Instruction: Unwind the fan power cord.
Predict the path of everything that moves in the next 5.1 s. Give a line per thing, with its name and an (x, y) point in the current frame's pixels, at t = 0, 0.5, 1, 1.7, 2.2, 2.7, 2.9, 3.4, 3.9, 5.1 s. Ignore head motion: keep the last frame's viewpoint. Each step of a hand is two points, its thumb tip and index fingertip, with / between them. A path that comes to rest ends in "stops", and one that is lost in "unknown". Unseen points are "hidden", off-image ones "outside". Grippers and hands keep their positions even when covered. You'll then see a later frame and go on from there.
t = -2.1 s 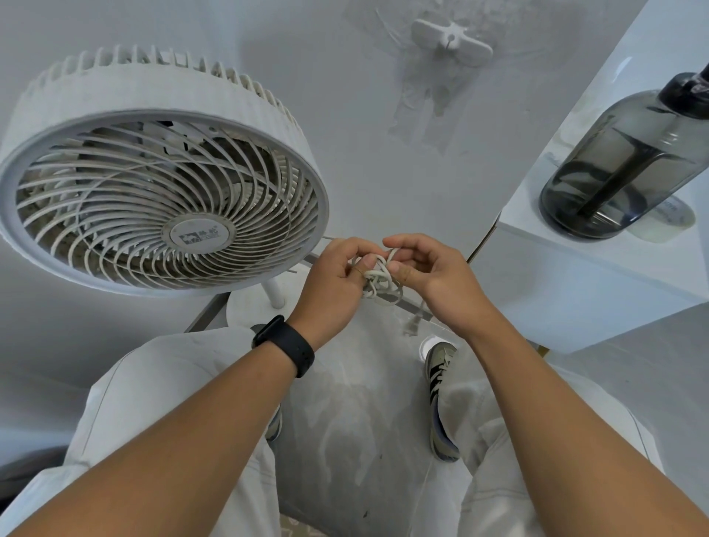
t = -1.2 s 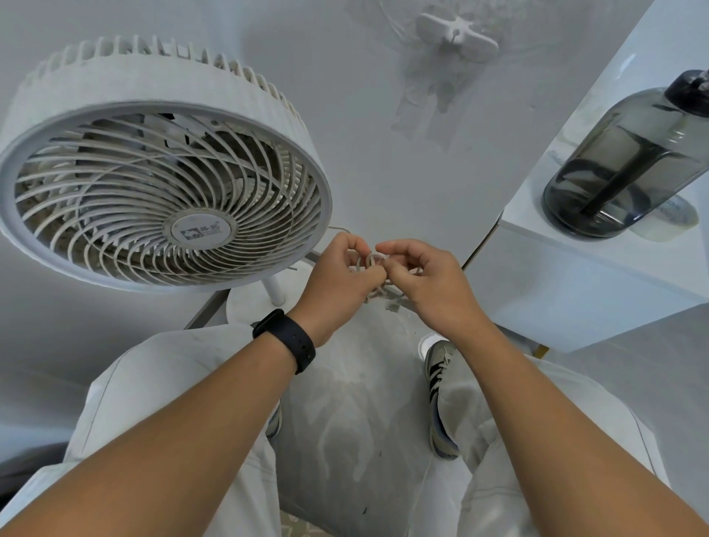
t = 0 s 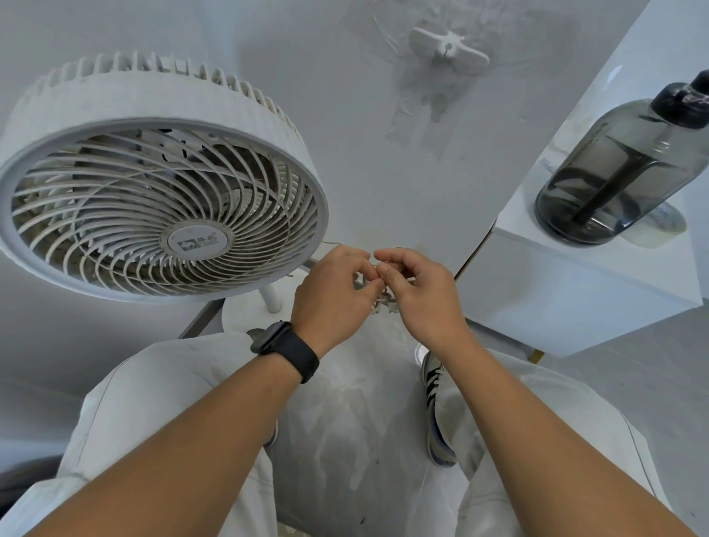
white fan power cord with plug: (381, 292) (379, 277) (377, 284) (380, 290) (376, 288) (380, 288) (383, 283) (382, 303) (384, 281) (388, 280)
left hand: (385, 278)/(379, 283) (360, 281)/(371, 271) (359, 293)/(373, 275) (377, 261)/(380, 276) (358, 254)/(376, 255) (367, 260)/(385, 277) (365, 255)/(385, 266) (385, 270)/(379, 303) (358, 264)/(378, 284) (389, 282)/(399, 279)
right hand: (386, 268)/(377, 257) (397, 255)/(388, 240) (390, 261)/(378, 248) (383, 265)/(374, 263) (403, 263)/(389, 264) (389, 265)/(381, 270) (404, 262)/(388, 260) (394, 281)/(381, 276) (410, 264)/(404, 242) (455, 224)/(444, 227)

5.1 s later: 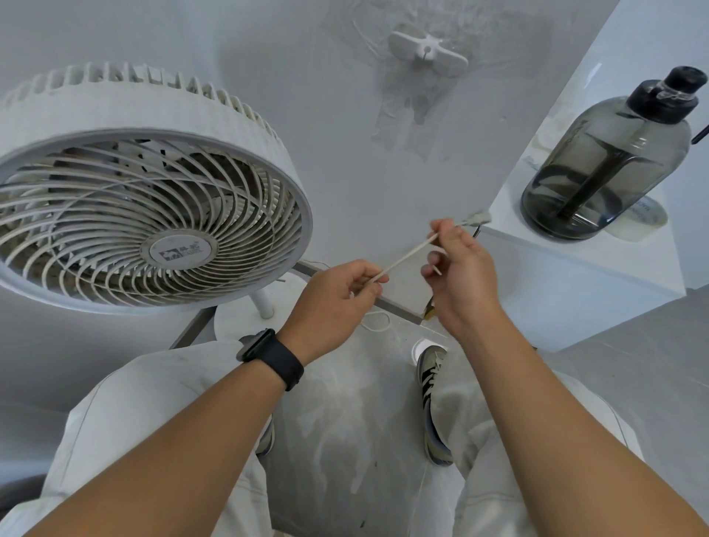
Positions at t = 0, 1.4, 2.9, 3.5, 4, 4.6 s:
white fan power cord with plug: (377, 282) (375, 275) (368, 270) (367, 267) (370, 254) (370, 273)
left hand: (377, 284)/(387, 281) (369, 278)/(363, 258) (367, 259)/(361, 269) (363, 258)/(360, 269) (358, 254)/(358, 268) (361, 251)/(364, 272)
right hand: (441, 224)/(429, 228) (395, 241)/(396, 251) (367, 265)/(367, 272) (373, 268)/(365, 262) (389, 249)/(384, 246) (377, 266)/(373, 257)

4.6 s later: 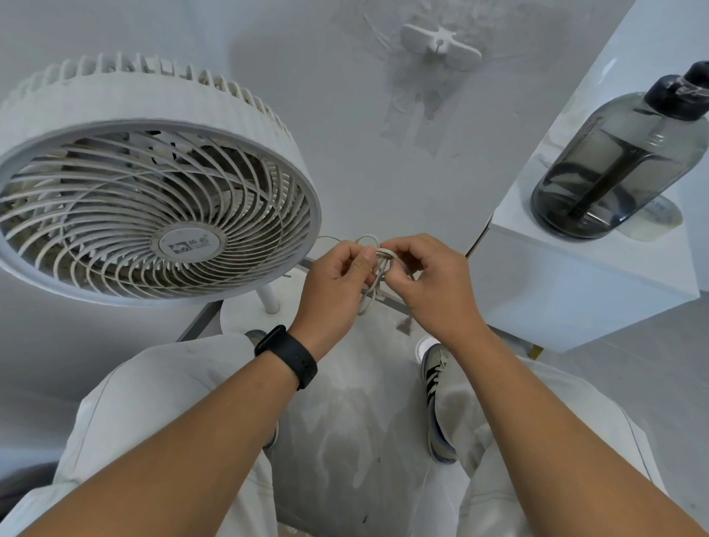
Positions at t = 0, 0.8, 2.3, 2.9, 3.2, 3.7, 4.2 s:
white fan power cord with plug: (378, 269) (372, 284) (375, 282) (380, 290) (374, 287) (396, 268) (390, 278)
left hand: (369, 247)/(372, 269) (372, 245)/(380, 269) (358, 256)/(374, 266) (369, 266)/(374, 291) (367, 249)/(376, 273) (379, 250)/(394, 264) (366, 243)/(387, 253)
right hand: (385, 263)/(381, 253) (382, 265)/(369, 255) (387, 248)/(384, 270) (386, 258)/(388, 274) (387, 248)/(391, 273) (414, 236)/(407, 271) (409, 257)/(402, 273)

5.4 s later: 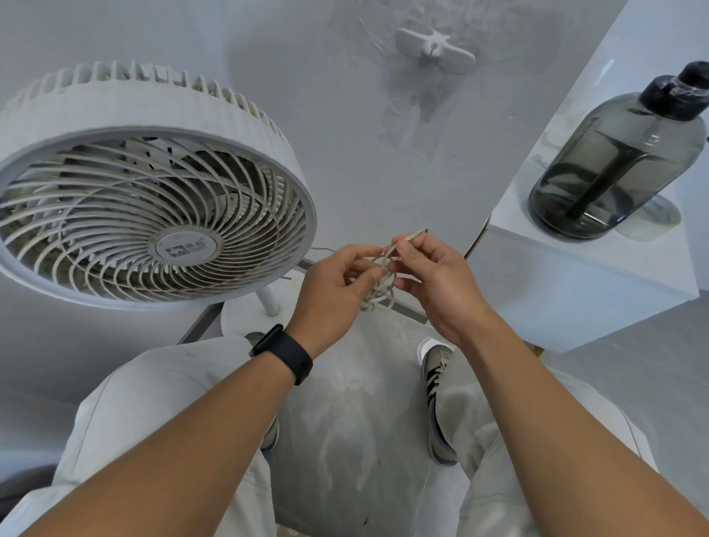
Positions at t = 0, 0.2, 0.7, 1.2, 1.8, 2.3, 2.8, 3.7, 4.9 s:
white fan power cord with plug: (382, 282) (382, 284) (379, 283) (377, 281) (375, 280) (370, 297) (373, 287) (375, 282) (375, 280)
left hand: (376, 270)/(379, 251) (369, 283)/(383, 265) (369, 274)/(375, 276) (367, 266)/(369, 270) (361, 263)/(367, 268) (366, 273)/(370, 276) (369, 285)/(372, 273) (374, 269)/(375, 276) (362, 258)/(374, 273)
right hand: (398, 244)/(392, 251) (405, 241)/(401, 252) (400, 249)/(390, 248) (379, 283)/(371, 253) (379, 272)/(369, 250) (369, 285)/(369, 279) (376, 267)/(376, 276) (381, 254)/(376, 267) (382, 254)/(378, 267)

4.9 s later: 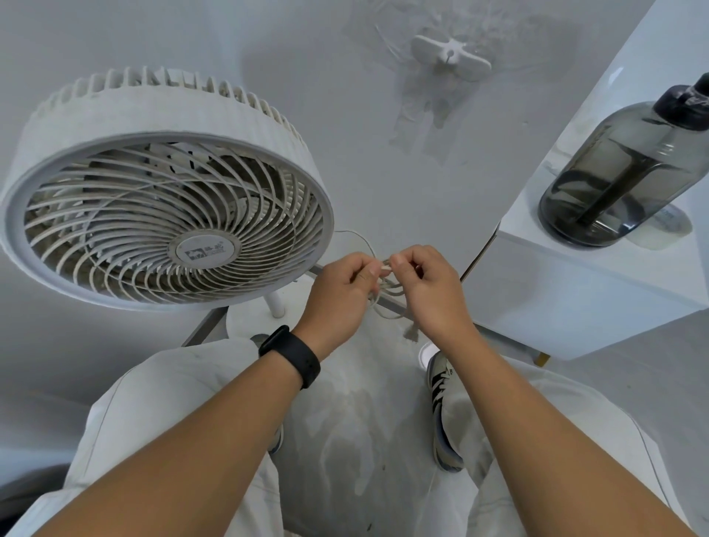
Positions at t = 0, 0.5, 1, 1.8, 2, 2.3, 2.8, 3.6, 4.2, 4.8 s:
white fan power cord with plug: (388, 286) (389, 283) (393, 298) (402, 283) (399, 281) (401, 279) (381, 301) (389, 291) (399, 278) (382, 283)
left hand: (375, 263)/(387, 278) (364, 254)/(380, 263) (389, 285)/(388, 300) (386, 281)/(391, 300) (377, 281)/(379, 303) (381, 283)/(390, 304) (386, 286)/(379, 306) (390, 288)/(381, 315) (393, 271)/(395, 298) (377, 252)/(398, 268)
right hand: (395, 259)/(391, 273) (402, 257)/(402, 285) (393, 272)/(390, 286) (421, 258)/(410, 267) (422, 260)/(410, 270) (422, 262)/(414, 268) (389, 275)/(385, 283) (411, 281)/(399, 281) (411, 271)/(402, 272) (381, 277)/(374, 288)

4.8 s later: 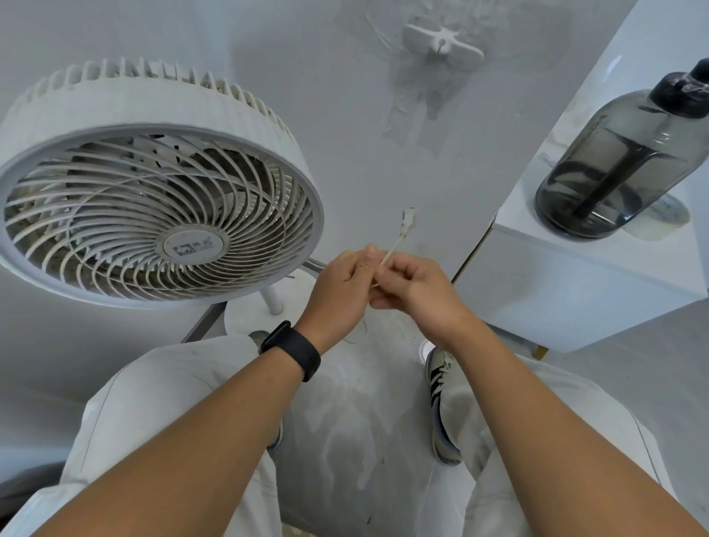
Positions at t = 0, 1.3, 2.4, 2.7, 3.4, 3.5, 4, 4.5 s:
left hand: (370, 246)/(392, 262) (371, 265)/(382, 248) (375, 251)/(371, 245) (373, 258)/(369, 255) (355, 252)/(358, 260) (356, 250)/(359, 258) (370, 246)/(375, 270) (363, 246)/(378, 258)
right hand: (375, 270)/(368, 282) (390, 266)/(387, 232) (385, 258)/(378, 269) (392, 251)/(378, 254) (403, 247)/(386, 251) (405, 245)/(392, 263) (385, 251)/(379, 268) (409, 243)/(396, 262)

